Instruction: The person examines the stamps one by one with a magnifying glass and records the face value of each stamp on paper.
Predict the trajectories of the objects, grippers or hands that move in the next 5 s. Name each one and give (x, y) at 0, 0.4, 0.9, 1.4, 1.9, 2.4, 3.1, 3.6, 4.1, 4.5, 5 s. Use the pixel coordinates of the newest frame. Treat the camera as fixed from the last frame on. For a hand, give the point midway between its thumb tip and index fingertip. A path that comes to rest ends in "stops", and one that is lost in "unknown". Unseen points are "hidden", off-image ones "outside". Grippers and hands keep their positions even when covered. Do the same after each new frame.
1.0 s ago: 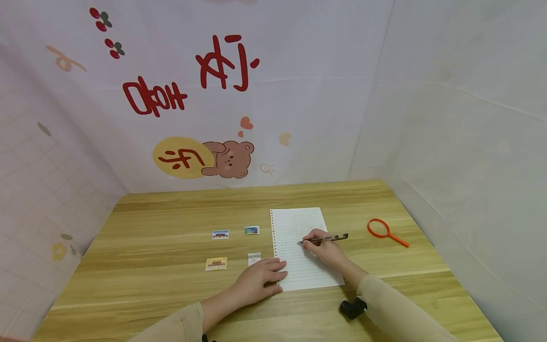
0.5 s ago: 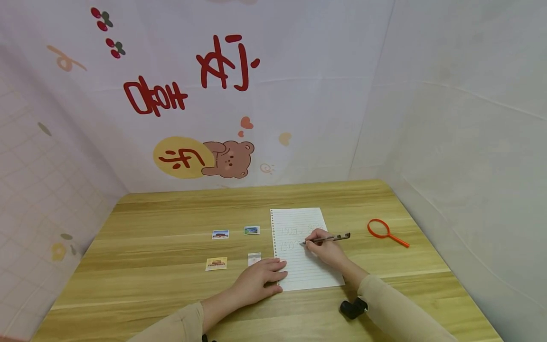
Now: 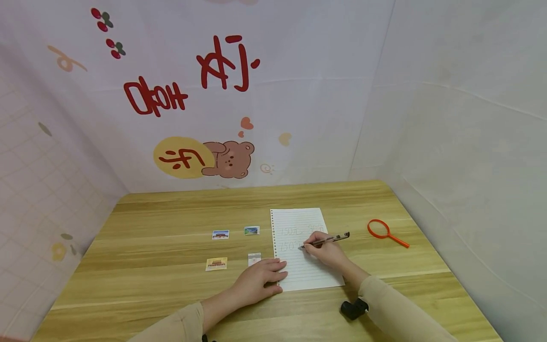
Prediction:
black pen: (325, 241) (325, 239) (324, 241) (326, 239) (337, 237) (335, 244) (336, 246) (355, 242) (358, 245) stops
right hand: (306, 248) (305, 245) (304, 248) (305, 242) (316, 237) (321, 237) (324, 231) (344, 228) (351, 232) stops

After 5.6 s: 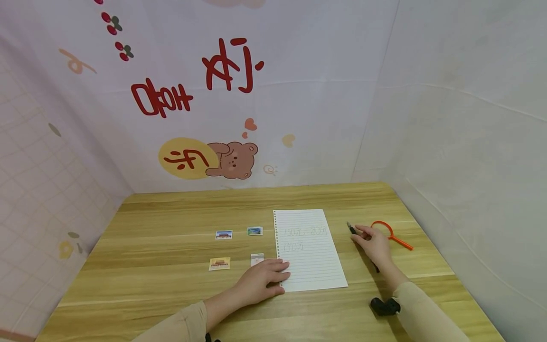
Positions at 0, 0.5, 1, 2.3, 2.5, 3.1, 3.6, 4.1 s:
left hand: (288, 285) (289, 285) (281, 265) (253, 230) stops
right hand: (356, 233) (364, 232) (381, 227) (405, 234) (404, 237) (402, 239) (402, 242) (399, 235)

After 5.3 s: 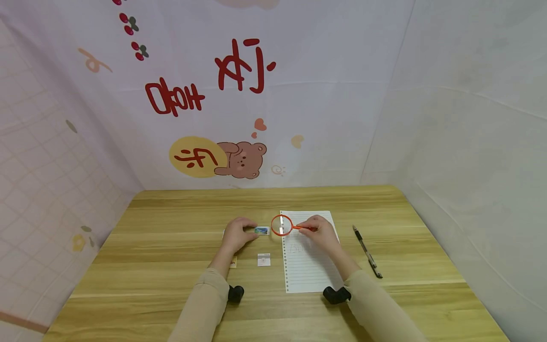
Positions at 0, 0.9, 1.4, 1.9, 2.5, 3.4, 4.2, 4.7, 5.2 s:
orange-red magnifying glass: (293, 227) (275, 228) (274, 230) (277, 229) (278, 228) (305, 222) (368, 225) (388, 236) (392, 237)
right hand: (300, 230) (280, 231) (279, 233) (282, 232) (283, 232) (311, 225) (376, 230) (397, 241) (400, 243)

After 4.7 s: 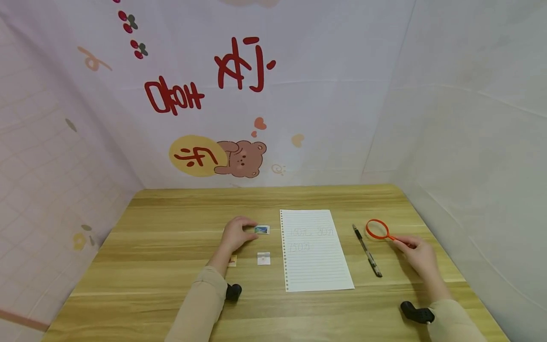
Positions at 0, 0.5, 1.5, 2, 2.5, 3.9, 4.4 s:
right hand: (397, 241) (401, 243) (404, 242) (386, 236) (363, 240) (355, 238) (354, 232)

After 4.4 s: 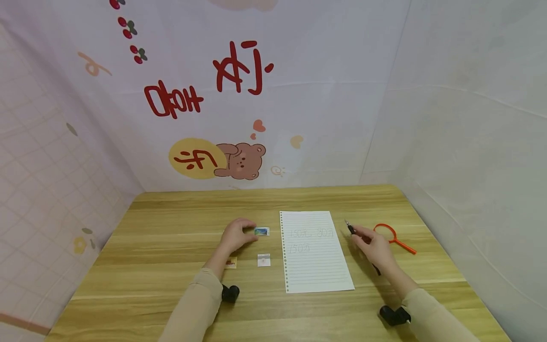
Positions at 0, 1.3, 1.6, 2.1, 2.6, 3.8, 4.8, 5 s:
black pen: (362, 247) (368, 235) (367, 232) (355, 236) (352, 237) stops
left hand: (257, 232) (306, 271) (306, 278) (305, 283) (305, 284) unknown
right hand: (354, 233) (350, 227) (347, 229) (335, 238) (332, 241) (328, 248) (334, 244) (333, 244)

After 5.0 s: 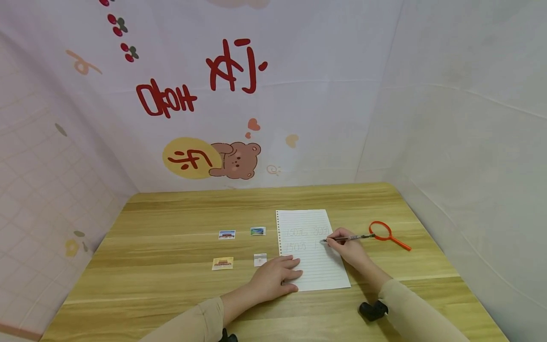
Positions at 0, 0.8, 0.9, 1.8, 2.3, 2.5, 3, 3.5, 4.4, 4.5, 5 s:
black pen: (348, 238) (348, 241) (347, 242) (353, 238) (352, 239) (352, 240) (353, 238) (352, 238) (359, 240) stops
right hand: (329, 242) (329, 246) (329, 248) (336, 242) (333, 245) (334, 246) (336, 243) stops

